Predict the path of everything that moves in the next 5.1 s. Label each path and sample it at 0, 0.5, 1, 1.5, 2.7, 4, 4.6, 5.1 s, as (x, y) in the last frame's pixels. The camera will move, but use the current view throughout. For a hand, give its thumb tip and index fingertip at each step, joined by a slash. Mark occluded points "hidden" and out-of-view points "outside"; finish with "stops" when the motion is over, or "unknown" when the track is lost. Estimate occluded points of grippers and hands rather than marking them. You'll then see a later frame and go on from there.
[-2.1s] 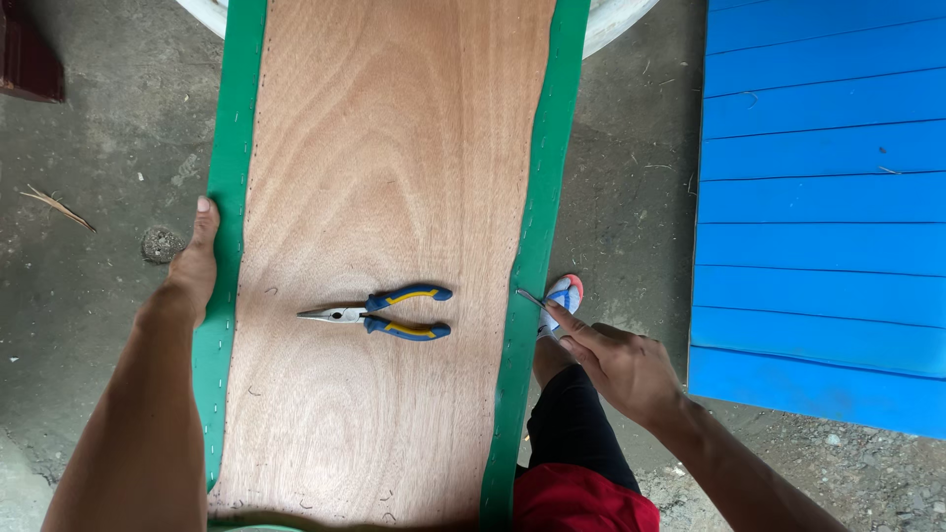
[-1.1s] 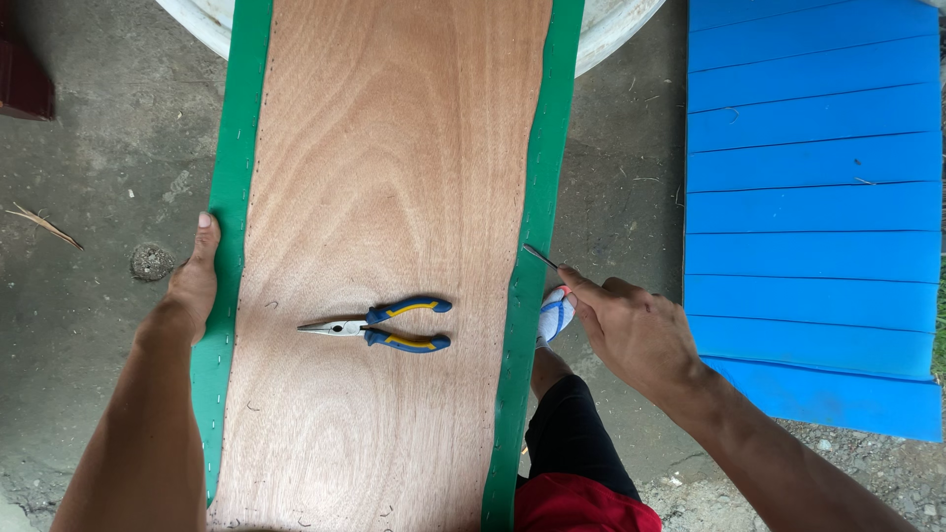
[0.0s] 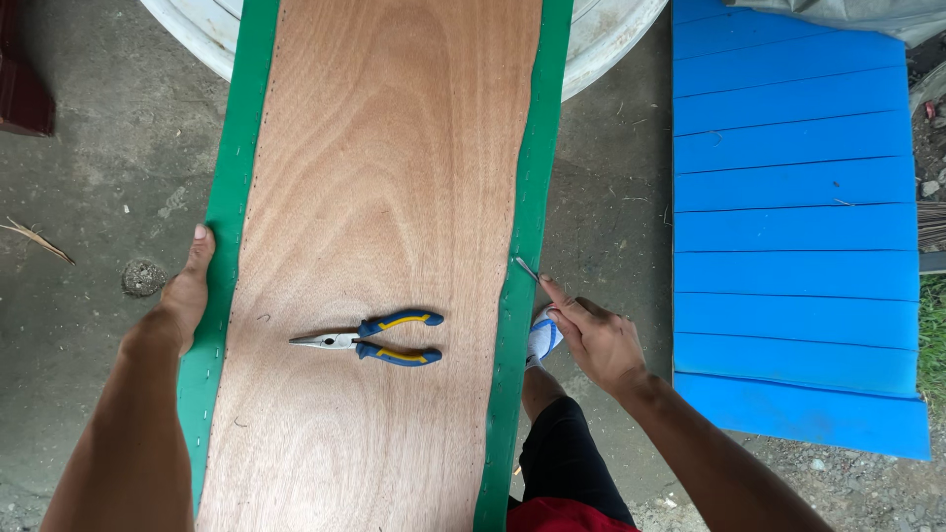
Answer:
flat-head screwdriver: (532, 273) (528, 274) (532, 300) (528, 296) (529, 310) (540, 279) (524, 299) (525, 288)
left hand: (205, 231)/(195, 266) (202, 232)/(193, 272) (208, 226)/(195, 268) (203, 230)/(194, 272) (205, 238)/(198, 267) (204, 241)/(200, 274) (191, 252)/(181, 288) (191, 260)/(182, 290)
right hand: (550, 315)/(542, 274) (554, 317)/(543, 276) (557, 345)/(545, 306) (551, 340)/(542, 300) (544, 347)/(539, 305) (567, 326)/(555, 284) (551, 346)/(537, 304) (552, 329)/(540, 295)

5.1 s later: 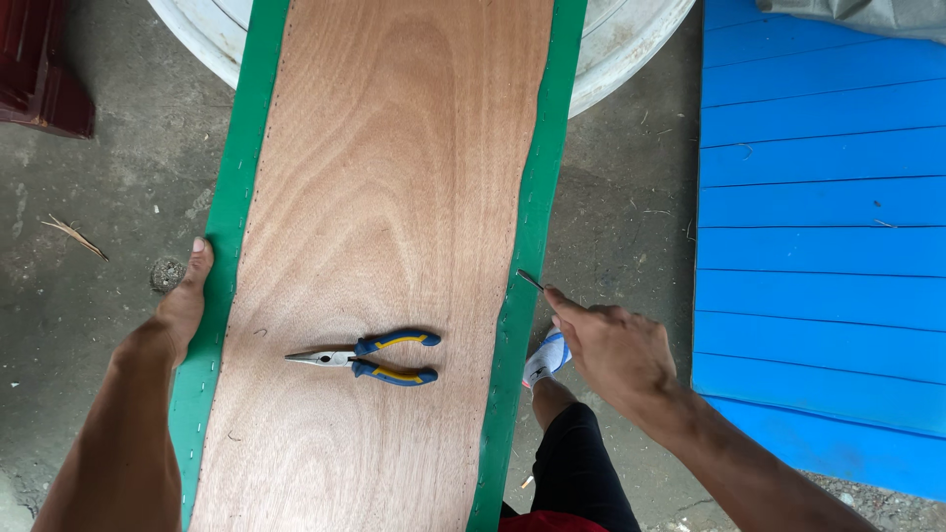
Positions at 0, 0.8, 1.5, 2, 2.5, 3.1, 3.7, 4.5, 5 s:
flat-head screwdriver: (538, 285) (539, 282) (534, 262) (537, 268) (538, 275) stops
left hand: (203, 248)/(193, 278) (198, 247)/(191, 278) (202, 251)/(194, 281) (196, 252)/(203, 278) (202, 267)/(199, 299) (201, 272)/(194, 301) (201, 274)/(204, 301) (199, 268)/(204, 294) (201, 272)/(198, 303)
right hand: (565, 328)/(553, 292) (559, 323)/(548, 281) (583, 310)/(548, 263) (590, 320)/(554, 276) (578, 326)/(551, 277) (594, 323)/(556, 279) (574, 330)/(554, 282) (576, 325)/(557, 279) (566, 324)/(557, 278)

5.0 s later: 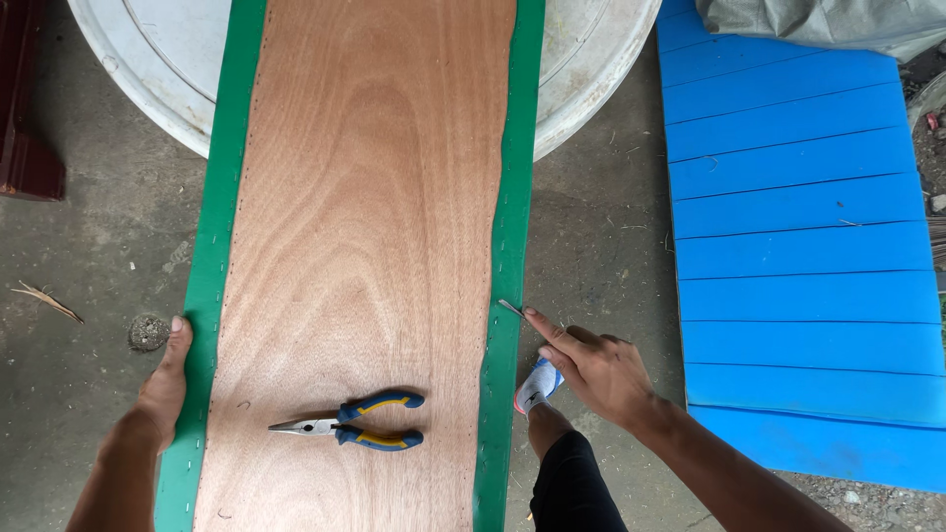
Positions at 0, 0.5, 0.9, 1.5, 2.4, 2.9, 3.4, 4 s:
flat-head screwdriver: (517, 310) (524, 276) (515, 277) (513, 298) (524, 284) (515, 266) (510, 265) (492, 257)
left hand: (183, 321)/(183, 351) (179, 329)/(180, 357) (172, 330)/(185, 353) (176, 334)/(181, 357) (340, 231)/(305, 191) (460, 168)/(434, 120) (460, 164)/(436, 115) (456, 170)/(430, 120)
right hand: (546, 351)/(533, 306) (559, 319)/(537, 281) (566, 335)/(527, 282) (543, 344)/(526, 297) (553, 325)/(539, 293) (546, 307)/(533, 276) (536, 304)/(524, 267) (513, 303)/(507, 261)

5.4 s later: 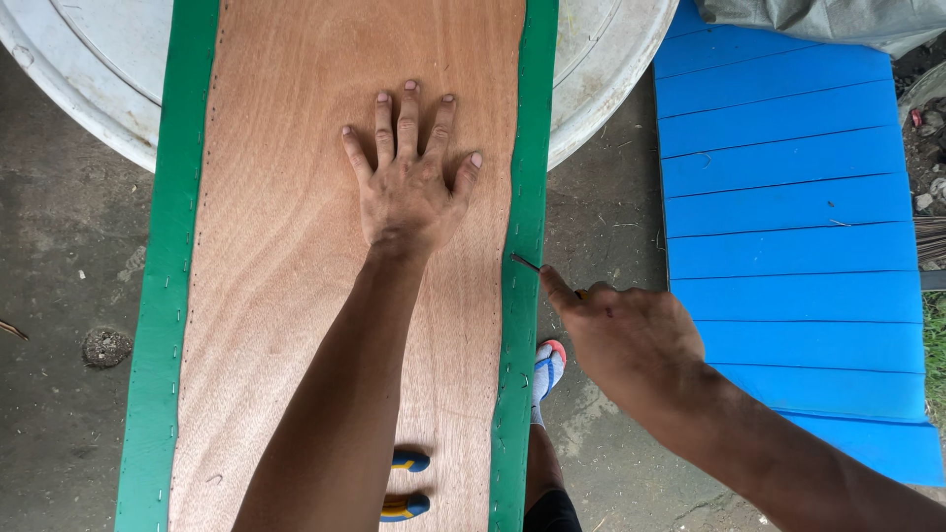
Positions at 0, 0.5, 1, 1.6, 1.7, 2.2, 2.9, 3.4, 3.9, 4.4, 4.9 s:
flat-head screwdriver: (534, 267) (546, 269) (550, 268) (547, 269) (546, 269) (542, 267) (536, 267) (533, 246) (530, 254) (525, 257) (535, 250)
left hand: (481, 157)/(452, 98) (484, 159)/(451, 100) (488, 158)/(457, 97) (486, 159)/(455, 97) (486, 158)/(455, 96) (481, 159)/(450, 98) (478, 158)/(447, 101) (477, 165)/(450, 110) (467, 167)/(438, 115) (472, 166)/(444, 113) (472, 176)/(443, 117)
right hand: (597, 334)/(545, 268) (584, 323)/(561, 272) (590, 326)/(570, 272) (584, 325)/(563, 268) (582, 324)/(559, 268) (568, 318)/(554, 261) (571, 313)/(552, 265) (581, 297)/(557, 257) (571, 295)/(546, 260) (561, 295)/(540, 261) (582, 294)/(558, 260)

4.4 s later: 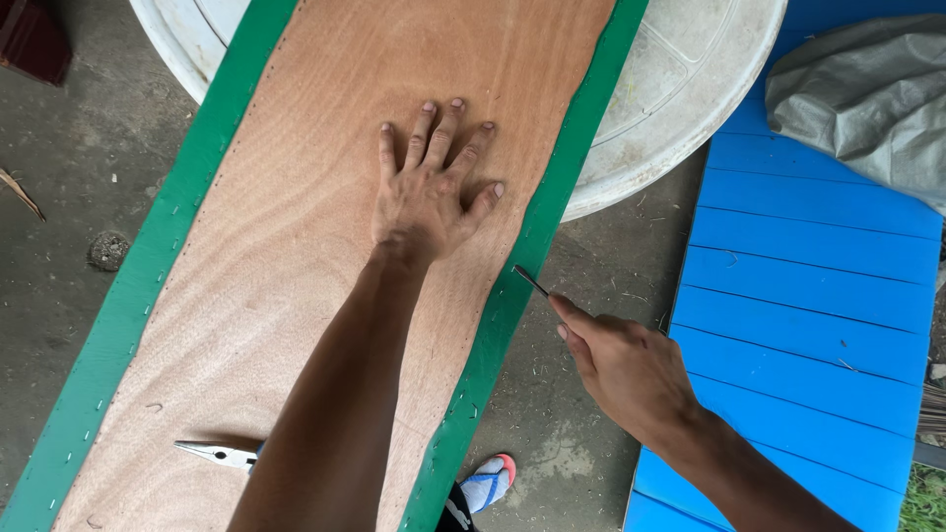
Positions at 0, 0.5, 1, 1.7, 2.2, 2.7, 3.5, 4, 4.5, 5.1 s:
flat-head screwdriver: (540, 288) (551, 283) (603, 258) (529, 304) (540, 283) (544, 272) (538, 274) (467, 274) (542, 278) (537, 281)
left hand: (506, 187)/(489, 128) (503, 196)/(487, 132) (553, 174)/(531, 110) (489, 206)/(471, 146) (491, 208)/(475, 146) (492, 210)/(475, 151) (483, 213)/(468, 155) (487, 211)/(471, 150) (485, 215)/(473, 156) (489, 219)/(476, 160)
right hand: (568, 335)/(553, 296) (589, 337)/(572, 298) (625, 296)/(614, 262) (551, 357)/(546, 314) (564, 337)/(558, 295) (569, 324)/(559, 280) (559, 328)/(547, 280) (527, 314)/(482, 269) (574, 343)/(553, 290) (554, 335)/(547, 280)

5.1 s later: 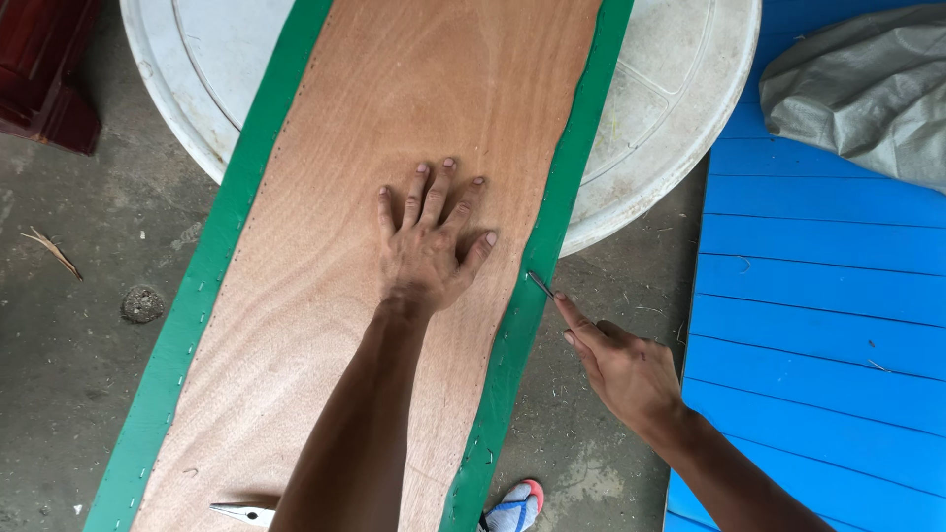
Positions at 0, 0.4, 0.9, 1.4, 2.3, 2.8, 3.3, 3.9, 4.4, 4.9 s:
flat-head screwdriver: (547, 290) (542, 286) (553, 274) (554, 266) (546, 269) (542, 270) (551, 242) (545, 237) (545, 241) (548, 246)
left hand: (498, 235)/(482, 182) (492, 237)/(475, 183) (490, 237)/(473, 185) (489, 237)/(472, 185) (485, 240)/(469, 188) stops
right hand: (568, 340)/(556, 288) (575, 343)/(560, 300) (584, 327)/(572, 291) (585, 308)/(566, 276) (580, 320)/(561, 278) (563, 312)/(554, 269) (579, 281)/(566, 254) (599, 285)/(564, 242) (586, 287)/(562, 250) (576, 293)/(559, 251)

